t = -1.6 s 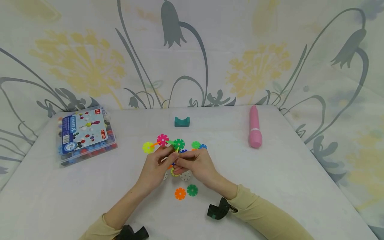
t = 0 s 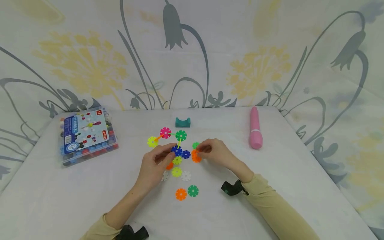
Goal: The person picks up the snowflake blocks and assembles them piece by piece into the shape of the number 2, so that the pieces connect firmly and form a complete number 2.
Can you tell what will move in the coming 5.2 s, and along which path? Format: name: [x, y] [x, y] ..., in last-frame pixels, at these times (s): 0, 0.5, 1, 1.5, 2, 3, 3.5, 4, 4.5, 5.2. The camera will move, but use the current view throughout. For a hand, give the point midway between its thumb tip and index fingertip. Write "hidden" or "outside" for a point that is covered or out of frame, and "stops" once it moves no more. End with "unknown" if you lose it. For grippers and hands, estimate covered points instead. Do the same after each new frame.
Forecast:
dark blue snowflake block: [177, 151] [177, 152] [177, 151] [176, 150] [178, 151] [180, 153] [181, 154] [184, 156] [184, 156] [179, 153]
orange snowflake block: [197, 158] [197, 158] [194, 159] [175, 162] [175, 162] [176, 164] [177, 164] [180, 165] [180, 164] [174, 162]
right hand: [198, 152] [198, 158] [194, 157] [179, 159] [179, 160] [179, 160] [180, 161] [181, 160] [182, 160] [183, 153]

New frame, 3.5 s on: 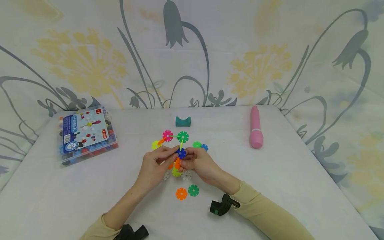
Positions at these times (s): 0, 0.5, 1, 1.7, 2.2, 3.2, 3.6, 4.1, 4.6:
right hand: [180, 160] [181, 160] [182, 160] [183, 152] [176, 161] [180, 155] [185, 152] [185, 151] [186, 159]

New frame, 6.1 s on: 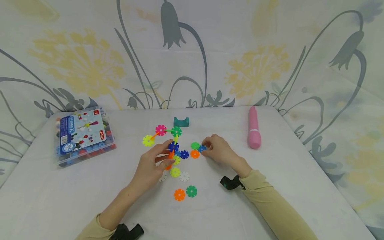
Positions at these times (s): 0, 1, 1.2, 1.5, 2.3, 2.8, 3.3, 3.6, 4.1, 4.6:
light blue snowflake block: [202, 148] [175, 169] [175, 169] [175, 170] [173, 169] stops
right hand: [203, 149] [178, 171] [177, 171] [177, 170] [175, 168] [177, 169] [179, 168] [187, 162] [195, 145] [196, 146]

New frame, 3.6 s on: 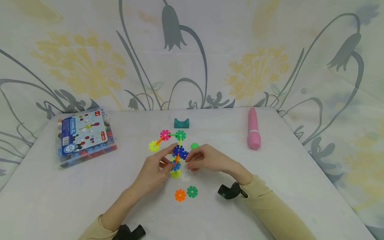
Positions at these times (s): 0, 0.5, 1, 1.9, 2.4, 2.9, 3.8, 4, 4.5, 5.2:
light green snowflake block: [194, 146] [194, 146] [196, 147] [173, 174] [173, 174] [174, 173] [174, 170] stops
right hand: [188, 163] [195, 146] [196, 147] [178, 170] [176, 169] [176, 168] [173, 176] [174, 177] [173, 177] [174, 173]

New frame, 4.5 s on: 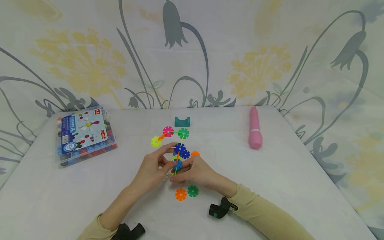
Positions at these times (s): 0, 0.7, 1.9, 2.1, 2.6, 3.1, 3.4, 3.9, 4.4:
multicolored snowflake block chain: [184, 133] [182, 129] [180, 134] [177, 133] [178, 133] [182, 133] [182, 134] [189, 126] [189, 124]
dark blue snowflake block: [180, 149] [179, 145] [179, 150] [175, 149] [177, 150] [178, 149] [178, 150] [185, 142] [184, 139]
orange snowflake block: [178, 157] [179, 154] [177, 157] [175, 156] [177, 156] [177, 156] [177, 156] [182, 150] [182, 148]
light blue snowflake block: [178, 165] [178, 162] [177, 166] [175, 166] [177, 166] [175, 166] [174, 167] [178, 156] [178, 154]
light green snowflake block: [176, 171] [176, 169] [175, 172] [175, 171] [175, 172] [172, 172] [171, 174] [177, 163] [177, 160]
right hand: [173, 177] [175, 173] [173, 176] [174, 176] [173, 176] [171, 173] [178, 165] [184, 157] [187, 154]

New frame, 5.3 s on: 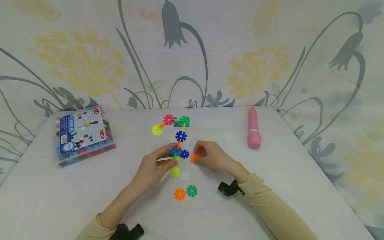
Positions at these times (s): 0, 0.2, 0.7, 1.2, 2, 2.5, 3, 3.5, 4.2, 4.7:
multicolored snowflake block chain: [184, 121] [183, 120] [182, 119] [183, 120] [183, 120] [183, 121] [182, 121] [182, 121] [181, 122] [175, 116]
dark blue snowflake block: [181, 136] [180, 135] [180, 135] [182, 135] [181, 135] [182, 136] [181, 136] [180, 136] [179, 138] [174, 131]
orange snowflake block: [195, 158] [185, 161] [174, 170] [174, 169] [175, 169] [174, 170] [174, 170] [174, 171] [174, 171] [171, 170]
right hand: [195, 158] [188, 161] [179, 169] stops

